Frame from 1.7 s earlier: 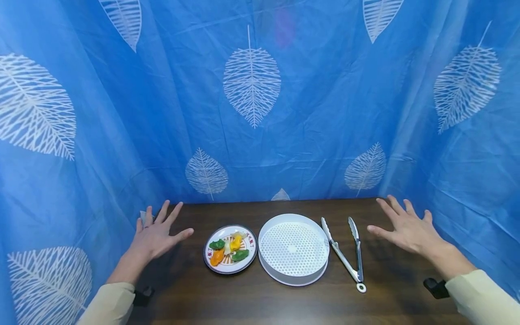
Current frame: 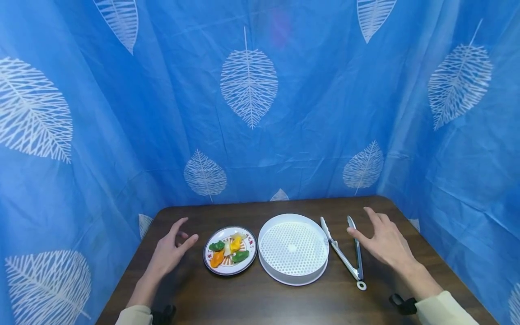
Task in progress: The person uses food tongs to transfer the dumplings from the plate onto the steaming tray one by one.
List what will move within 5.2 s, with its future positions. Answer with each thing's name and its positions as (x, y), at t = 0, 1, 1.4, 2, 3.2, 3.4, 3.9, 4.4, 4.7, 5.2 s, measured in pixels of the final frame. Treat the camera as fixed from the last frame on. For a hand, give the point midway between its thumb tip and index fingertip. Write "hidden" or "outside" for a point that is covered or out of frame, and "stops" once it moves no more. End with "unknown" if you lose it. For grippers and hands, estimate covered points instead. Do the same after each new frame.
white and steel food tongs: (347, 254) (347, 254) (347, 254) (347, 254) (348, 250) (349, 251) (348, 251) (346, 248) (346, 247) (351, 243)
left hand: (192, 228) (203, 237) (206, 240) (205, 244) stops
right hand: (361, 219) (357, 234) (354, 240) (351, 244) (351, 251) (351, 251) (352, 251) (351, 251) (351, 252) (356, 247)

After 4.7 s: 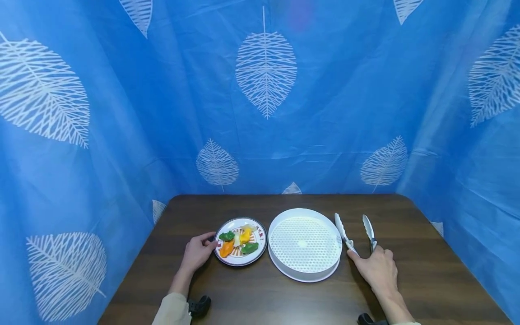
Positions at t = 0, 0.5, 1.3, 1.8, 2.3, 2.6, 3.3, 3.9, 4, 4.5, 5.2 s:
white and steel food tongs: (362, 248) (368, 245) (348, 226) (324, 230) (304, 241) (294, 246) (279, 252) (277, 253) (277, 253) (276, 253) (290, 243)
green dumpling: (250, 247) (250, 247) (250, 247) (250, 247) (250, 247) (250, 247) (250, 247) (250, 247) (250, 247) (250, 248) (259, 231)
right hand: (366, 253) (372, 248) (352, 227) (329, 229) (305, 240) (296, 245) (281, 258) (278, 259) (278, 259) (277, 259) (289, 248)

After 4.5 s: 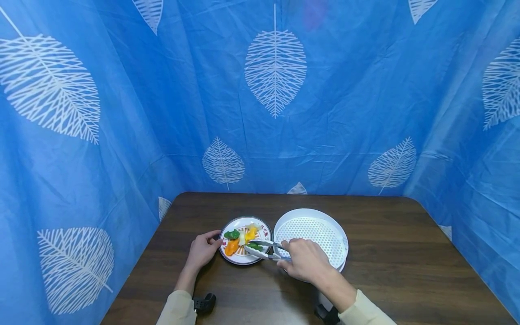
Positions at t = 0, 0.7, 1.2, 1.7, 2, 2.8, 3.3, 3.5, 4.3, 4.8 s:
white and steel food tongs: (282, 253) (296, 243) (314, 239) (319, 244) (316, 247) (314, 244) (298, 242) (286, 245) (276, 245) (276, 244)
green dumpling: (255, 246) (265, 230) (281, 223) (289, 228) (288, 232) (284, 236) stops
right hand: (283, 258) (295, 248) (313, 241) (318, 245) (317, 249) (314, 245) (297, 245) (287, 246) (279, 249) (278, 248)

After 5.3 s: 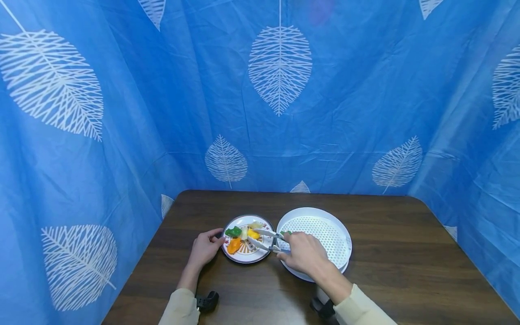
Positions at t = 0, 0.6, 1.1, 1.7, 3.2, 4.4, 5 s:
white and steel food tongs: (280, 245) (283, 246) (296, 243) (323, 242) (334, 248) (294, 236) (283, 231)
yellow dumpling: (253, 234) (253, 233) (262, 227) (286, 225) (302, 235) stops
right hand: (284, 252) (285, 253) (297, 248) (323, 244) (336, 252) (293, 239) (283, 236)

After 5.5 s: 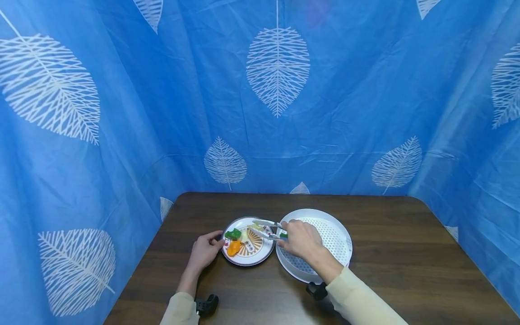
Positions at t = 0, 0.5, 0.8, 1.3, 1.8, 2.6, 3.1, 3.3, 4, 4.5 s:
white and steel food tongs: (281, 233) (283, 233) (296, 238) (320, 245) (336, 250) (331, 263) (327, 257) (320, 253) (288, 247) (274, 246)
white dumpling: (257, 227) (257, 225) (265, 225) (282, 231) (299, 236) (293, 252) stops
right hand: (282, 238) (283, 239) (296, 239) (322, 247) (336, 254) (331, 266) (328, 259) (321, 255) (290, 248) (277, 251)

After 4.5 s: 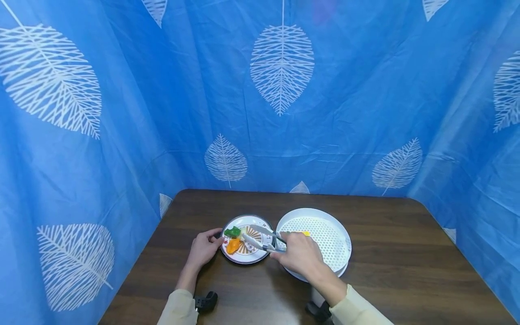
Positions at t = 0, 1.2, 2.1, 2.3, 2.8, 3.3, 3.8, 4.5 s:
white and steel food tongs: (274, 245) (270, 246) (280, 242) (289, 243) (317, 251) (337, 259) (341, 264) (345, 261)
white dumpling: (244, 232) (247, 231) (254, 224) (260, 223) (286, 230) (302, 236) (309, 245) (311, 245)
right hand: (277, 249) (273, 251) (281, 246) (288, 246) (318, 253) (339, 262) (344, 269) (349, 264)

